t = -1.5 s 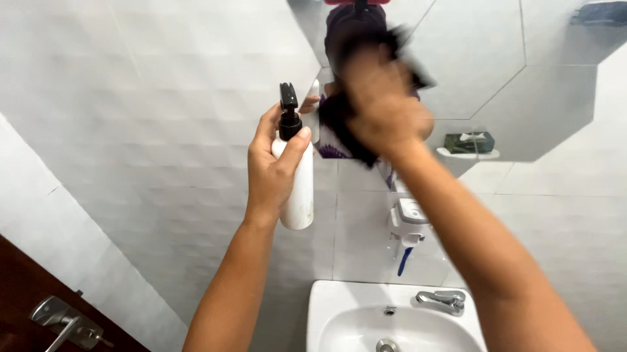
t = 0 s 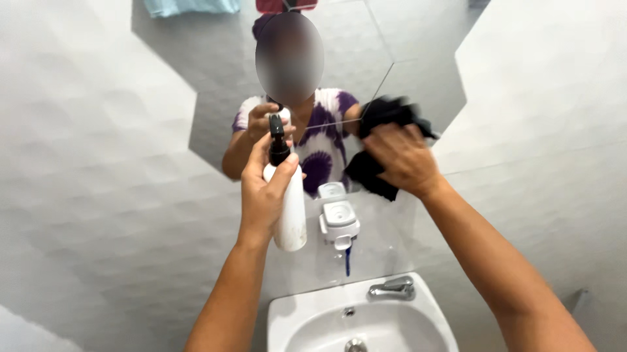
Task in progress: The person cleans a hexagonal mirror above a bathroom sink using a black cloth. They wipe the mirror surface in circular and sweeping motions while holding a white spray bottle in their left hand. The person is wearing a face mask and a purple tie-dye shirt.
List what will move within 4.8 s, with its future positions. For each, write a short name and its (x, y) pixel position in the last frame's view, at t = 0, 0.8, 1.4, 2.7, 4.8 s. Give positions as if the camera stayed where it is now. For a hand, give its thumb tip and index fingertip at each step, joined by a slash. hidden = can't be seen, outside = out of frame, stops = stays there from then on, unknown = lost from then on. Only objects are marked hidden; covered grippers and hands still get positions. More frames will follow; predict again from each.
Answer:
white spray bottle with black nozzle: (286, 192) (286, 167) (240, 189) (264, 165) (217, 72)
black cloth: (388, 145) (407, 97) (389, 98) (385, 73) outside
left hand: (296, 155)/(288, 126) (295, 127)/(288, 101) (246, 155)/(236, 124) (272, 127)/(265, 103) (221, 21)/outside
right hand: (370, 164)/(364, 137) (372, 115)/(391, 73) (359, 119)/(368, 81) (347, 92)/(370, 43) outside

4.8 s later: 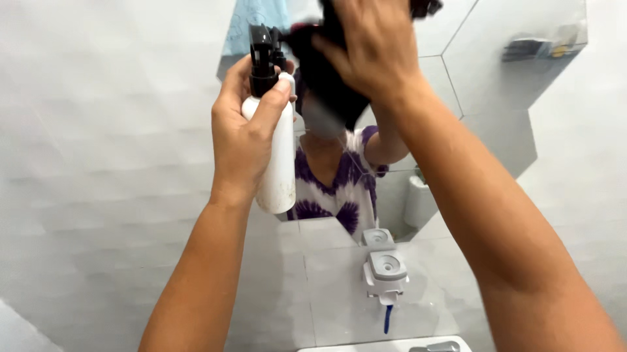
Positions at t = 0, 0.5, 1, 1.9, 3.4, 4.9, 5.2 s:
white spray bottle with black nozzle: (271, 132) (297, 160) (273, 193) (205, 201) (287, 288) (284, 298) (273, 278)
black cloth: (351, 44) (419, 89) (402, 139) (306, 81) (423, 196) (413, 201) (433, 159)
left hand: (284, 85)/(278, 61) (313, 123)/(305, 93) (283, 154)/(279, 130) (210, 157)/(201, 134) (294, 259)/(284, 236) (294, 268)/(285, 242) (282, 248)/(273, 223)
right hand: (322, 42)/outside (388, 96)/(424, 43) (371, 156)/(375, 116) (276, 83)/(292, 27) (398, 213)/(405, 181) (396, 216)/(402, 183) (402, 158)/(444, 125)

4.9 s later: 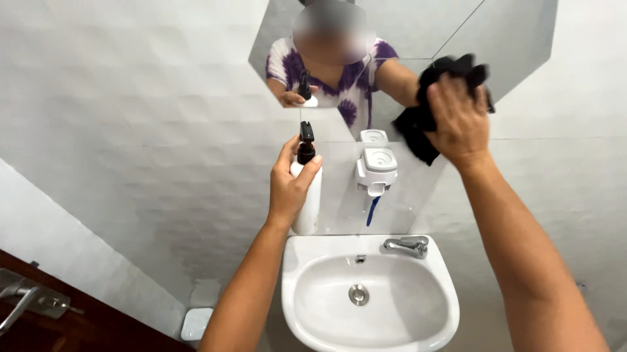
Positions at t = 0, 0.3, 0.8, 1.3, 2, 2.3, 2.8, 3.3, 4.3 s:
white spray bottle with black nozzle: (307, 186) (297, 166) (275, 150) (272, 144) (310, 115) (307, 109) (272, 102) (276, 96) (275, 61)
black cloth: (445, 103) (483, 50) (354, 89) (364, 65) outside (401, 11) outside outside (422, 14)
left hand: (318, 158)/(308, 134) (308, 136)/(298, 112) (281, 119)/(271, 95) (283, 113)/(273, 83) (324, 82)/(314, 52) (322, 71)/(310, 39) (285, 67)/(272, 34) (288, 59)/(276, 28) (290, 20)/outside
right hand: (421, 119)/(438, 81) (445, 50)/(510, 5) (333, 109)/(336, 64) (332, 85)/(344, 32) (370, 5)/outside (369, 35)/outside outside outside (385, 29)/outside

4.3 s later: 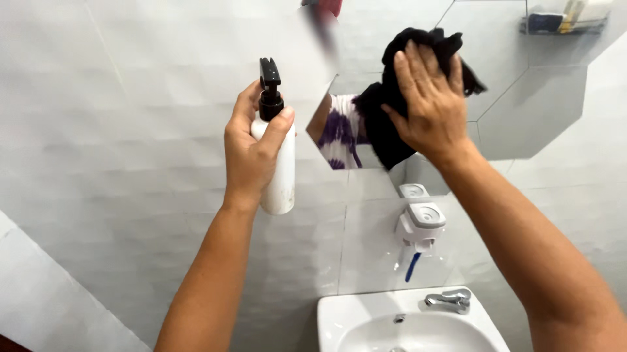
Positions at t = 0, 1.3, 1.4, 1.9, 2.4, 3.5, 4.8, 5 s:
white spray bottle with black nozzle: (275, 147) (284, 197) (284, 204) (262, 204) (282, 223) (282, 221) (296, 217) (308, 222)
black cloth: (416, 93) (355, 155) (364, 157) (305, 128) (338, 184) (320, 172) (385, 136) (399, 151)
left hand: (289, 111)/(274, 80) (293, 167)/(287, 144) (295, 174)/(289, 151) (271, 173)/(260, 149) (290, 196)/(278, 173) (289, 193)/(277, 170) (306, 193)/(298, 168) (319, 196)/(309, 174)
right hand: (381, 105)/(397, 55) (335, 168)/(336, 133) (342, 172)/(338, 137) (276, 142)/(272, 102) (316, 192)/(326, 159) (295, 184)/(295, 149) (358, 144)/(370, 108) (373, 162)/(383, 129)

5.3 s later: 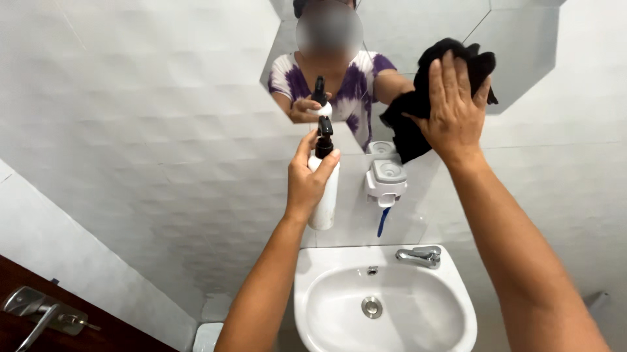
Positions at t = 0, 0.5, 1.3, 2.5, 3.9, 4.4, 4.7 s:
white spray bottle with black nozzle: (324, 181) (340, 186) (340, 190) (362, 180) (388, 132) (380, 131) (387, 127)
black cloth: (439, 95) (404, 107) (393, 107) (423, 122) (446, 72) (452, 78) (464, 78)
left hand: (337, 152)/(326, 130) (352, 156)/(338, 134) (351, 159)/(335, 136) (376, 151)/(362, 128) (411, 99)/(395, 68) (402, 98)/(388, 70) (406, 95)/(395, 67)
right hand: (404, 113)/(439, 63) (371, 147)/(384, 85) (352, 122)/(376, 72) (420, 141)/(394, 124) (405, 89)/(428, 38) (411, 90)/(449, 46) (429, 93)/(448, 50)

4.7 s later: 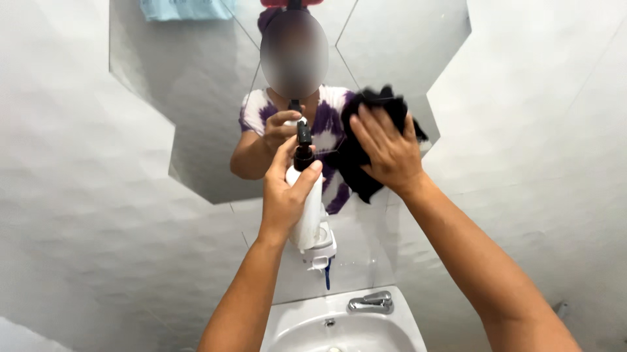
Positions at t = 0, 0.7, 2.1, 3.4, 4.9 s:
white spray bottle with black nozzle: (306, 193) (289, 190) (277, 182) (314, 152) (281, 123)
black cloth: (377, 137) (356, 104) (336, 88) (438, 54) (388, 27)
left hand: (318, 163)/(307, 136) (300, 165)/(291, 136) (283, 154)/(269, 124) (330, 122)/(317, 90) (295, 94)/(280, 58)
right hand: (351, 151)/(357, 115) (325, 120)/(333, 78) (311, 99)/(309, 48) (403, 58)/(443, 5) (364, 41)/outside

